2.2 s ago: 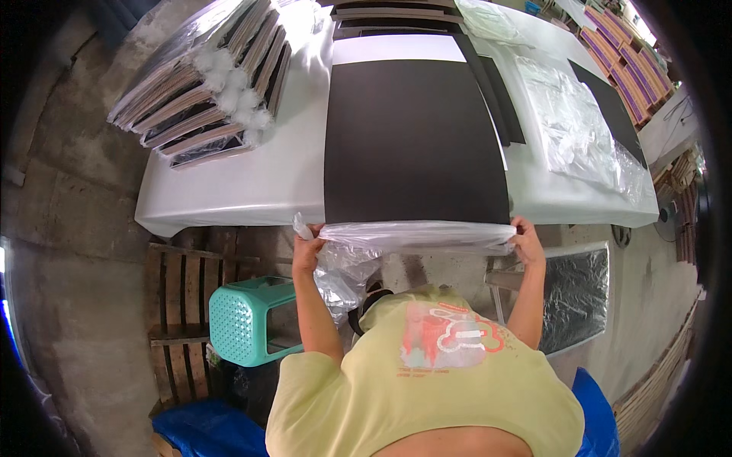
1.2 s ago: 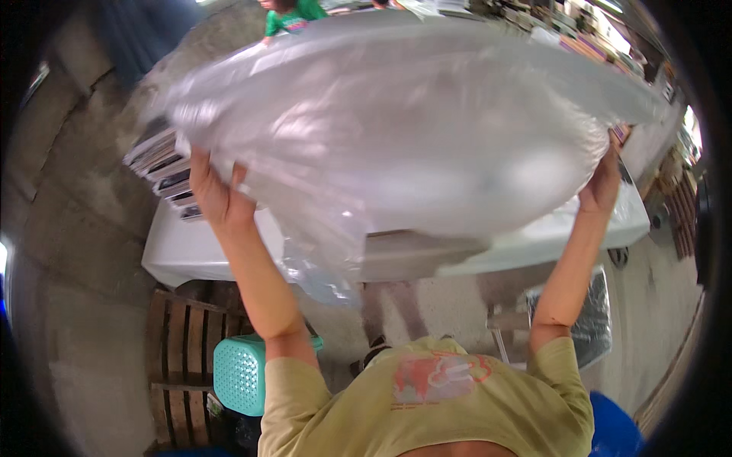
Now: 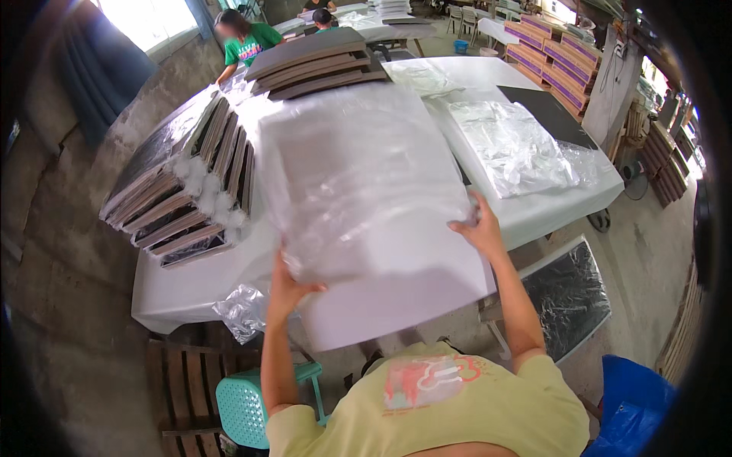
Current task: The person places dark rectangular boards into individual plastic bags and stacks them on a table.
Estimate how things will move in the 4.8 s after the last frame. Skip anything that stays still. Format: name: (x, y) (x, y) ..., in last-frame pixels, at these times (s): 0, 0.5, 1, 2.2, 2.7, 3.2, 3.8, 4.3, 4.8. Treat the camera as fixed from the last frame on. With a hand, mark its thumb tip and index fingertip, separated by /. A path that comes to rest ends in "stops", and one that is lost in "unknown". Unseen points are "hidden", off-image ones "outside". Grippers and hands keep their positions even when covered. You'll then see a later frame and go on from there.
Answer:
black and white rectangular board: (372, 217) (384, 269) (395, 256) (394, 256) (380, 267) (407, 264) (578, 280) (569, 301) (561, 300)
clear plastic bag: (360, 183) (376, 236) (388, 241) (385, 233) (374, 247) (408, 262) (578, 280) (569, 301) (561, 300)
crumpled clear plastic bags: (244, 311) (280, 342) (299, 378) (298, 319) (301, 320) (317, 381) (484, 283) (461, 315) (463, 306)
left hand: (319, 272)/(289, 238) (302, 321)/(294, 299) (356, 335)/(352, 320) (356, 297)/(326, 270) (307, 334)/(300, 324) (320, 364)/(314, 351) (525, 260)/(520, 255) (514, 273)/(507, 276) (500, 276)/(490, 277)
right hand: (452, 226)/(469, 194) (487, 261)/(493, 256) (498, 265)/(504, 245) (496, 270)/(492, 268) (492, 289)/(493, 288) (498, 337)/(498, 336) (556, 385)/(552, 384) (541, 378)/(543, 378) (541, 378)/(545, 375)

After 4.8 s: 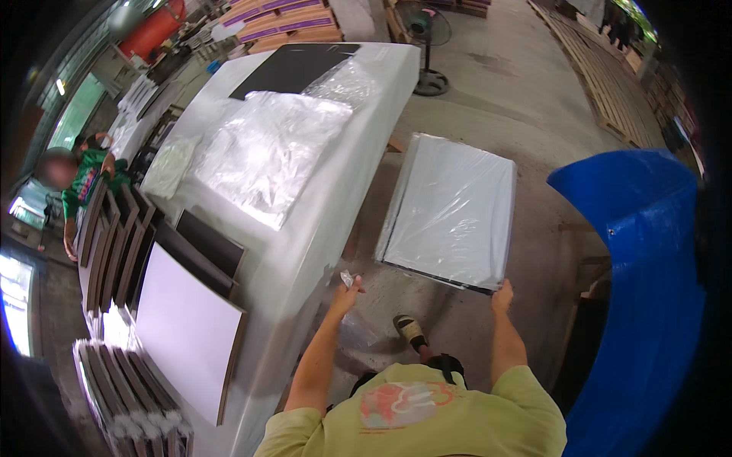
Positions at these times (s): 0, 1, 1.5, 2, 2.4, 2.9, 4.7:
clear plastic bag: hidden (293, 388) (275, 430) (245, 432) (263, 420) outside (245, 446)
crumpled clear plastic bags: (355, 329) hidden hidden hidden hidden hidden outside
left hand: (358, 277)/(356, 278) (274, 383)/(272, 377) (266, 425)/(267, 421) (238, 431)/(240, 424) (243, 449)/(251, 440) outside outside
right hand: (500, 289)/(502, 282) (273, 374)/(273, 366) (245, 414)/(248, 412) (235, 418)/(236, 414) (251, 382)/(253, 380) (251, 365)/(249, 361) (291, 389)/(284, 388)

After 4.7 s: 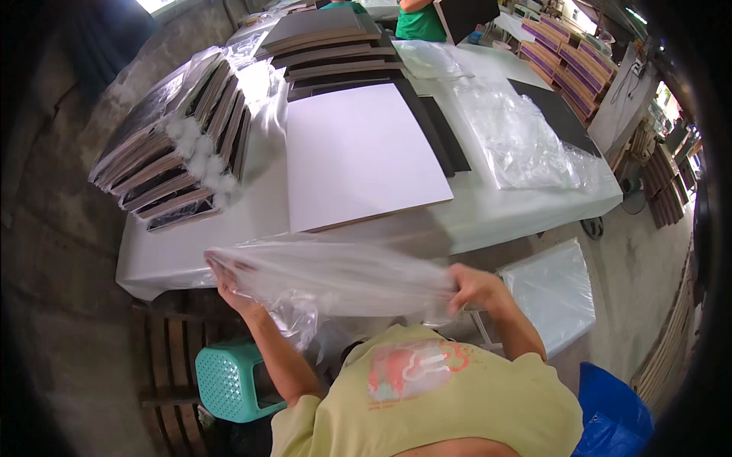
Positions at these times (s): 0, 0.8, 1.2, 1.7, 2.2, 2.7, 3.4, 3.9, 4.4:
black and white rectangular board: (363, 154) (361, 152) (364, 159) (365, 180) (374, 180) (383, 84) (371, 89) (390, 238) (392, 229)
clear plastic bag: (341, 276) (374, 221) (376, 212) (385, 245) (401, 224) (412, 51) (398, 39) (389, 190) (395, 224)
crumpled clear plastic bags: (295, 320) (281, 322) (274, 296) (291, 303) (322, 288) (275, 197) (282, 298) (255, 295) (275, 316)
left hand: (231, 263)/(245, 246) (286, 240)/(278, 220) (285, 232)/(283, 221) (292, 263)/(290, 253) (288, 241)/(285, 236) (169, 91)/(154, 78) (251, 157)/(242, 149) (303, 269)/(296, 265) (305, 339)/(299, 321)
right hand: (460, 277)/(440, 271) (445, 202)/(451, 188) (443, 199)/(448, 184) (453, 221)/(456, 215) (454, 209)/(453, 203) (561, 64)/(549, 48) (470, 126)/(490, 108) (465, 225)/(476, 235) (484, 309)/(488, 314)

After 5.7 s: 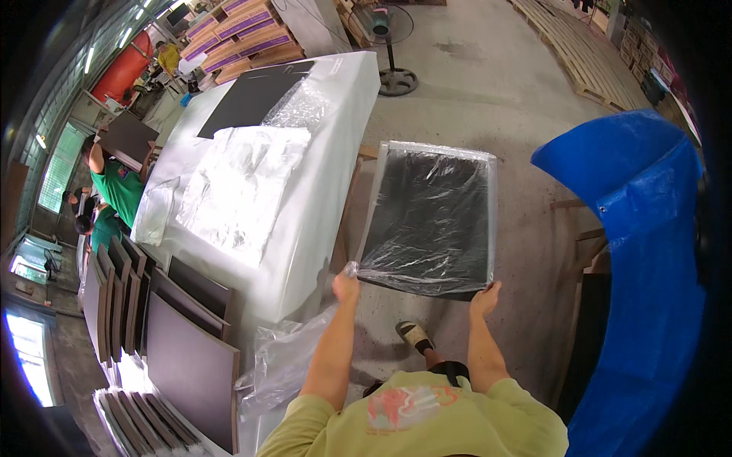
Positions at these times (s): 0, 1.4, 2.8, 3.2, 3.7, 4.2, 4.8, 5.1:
black and white rectangular board: (431, 223) (343, 386) stops
clear plastic bag: (431, 217) (343, 386) stops
clear plastic bag: hidden (277, 411) (254, 440) (257, 437) outside (273, 455) (260, 441) (293, 440)
crumpled clear plastic bags: (284, 360) hidden outside hidden hidden hidden hidden hidden
left hand: (354, 276)/(349, 273) (274, 412)/(283, 408) (237, 437)/(240, 433) outside/(282, 449) outside outside outside outside
right hand: (487, 289)/(490, 285) (266, 408)/(272, 405) (231, 420)/(241, 423) (218, 399)/(229, 405) (272, 402)/(262, 405) (240, 346)/(216, 380) (259, 385)/(227, 380) (291, 381)/(264, 360)

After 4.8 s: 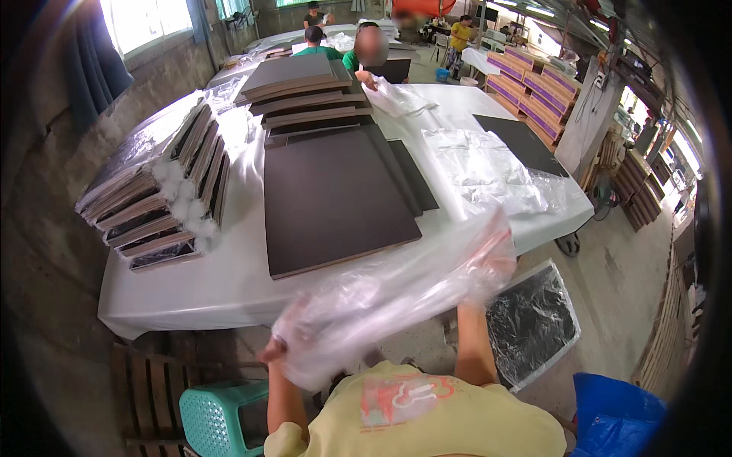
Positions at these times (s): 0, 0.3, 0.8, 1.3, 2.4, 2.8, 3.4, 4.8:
black and white rectangular board: (336, 200) (336, 200) (336, 197) (341, 220) (353, 238) (346, 123) (362, 148) (427, 272)
clear plastic bag: (395, 299) (368, 329) (349, 261) (349, 285) (359, 287) (348, 94) (358, 101) (421, 254)
left hand: (279, 331)/(286, 305) (285, 356)/(297, 335) (275, 273)/(263, 256) (263, 289)/(264, 290) (249, 271)/(249, 268) (204, 165)/(204, 153) (243, 190)/(234, 177) (336, 310)/(335, 302)
right hand: (489, 272)/(468, 244) (460, 295)/(448, 265) (423, 239)/(427, 221) (435, 260)/(438, 247) (456, 234)/(458, 224) (497, 132)/(486, 120) (471, 166)/(478, 159) (485, 317)/(497, 303)

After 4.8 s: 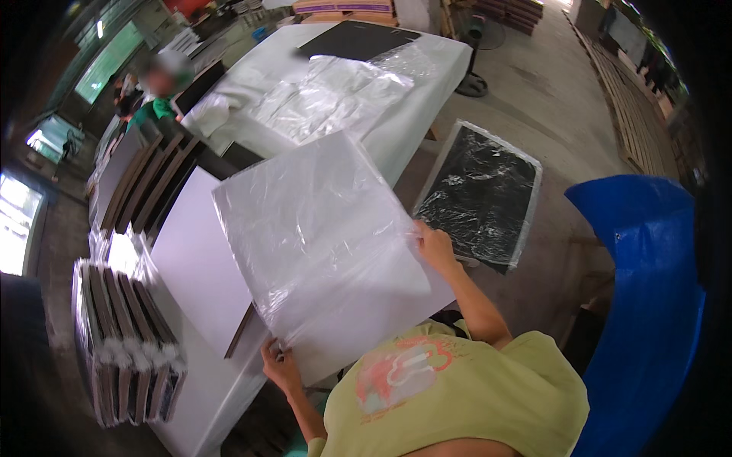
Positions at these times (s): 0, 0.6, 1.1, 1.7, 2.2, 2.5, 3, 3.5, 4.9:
black and white rectangular board: (326, 251) (441, 211) (474, 198) (479, 194) stops
clear plastic bag: (315, 234) (443, 202) (474, 195) stops
crumpled clear plastic bags: hidden hidden hidden hidden hidden hidden (352, 222) (350, 234) (430, 343)
left hand: (283, 347)/(277, 343) (337, 259)/(336, 261) (390, 196)/(388, 200) (412, 217)/(410, 217) (392, 285)/(389, 286) (364, 332)/(362, 332) (314, 243)/(314, 239) (347, 249)/(341, 245) (430, 329)/(441, 323)
right hand: (416, 241)/(417, 220) (526, 260)/(525, 252) (537, 255)/(541, 255) (503, 253)/(507, 251) (489, 275)/(490, 268) (436, 357)/(433, 352) (436, 378)/(438, 376) (438, 369)/(441, 367) (437, 332)/(451, 318)

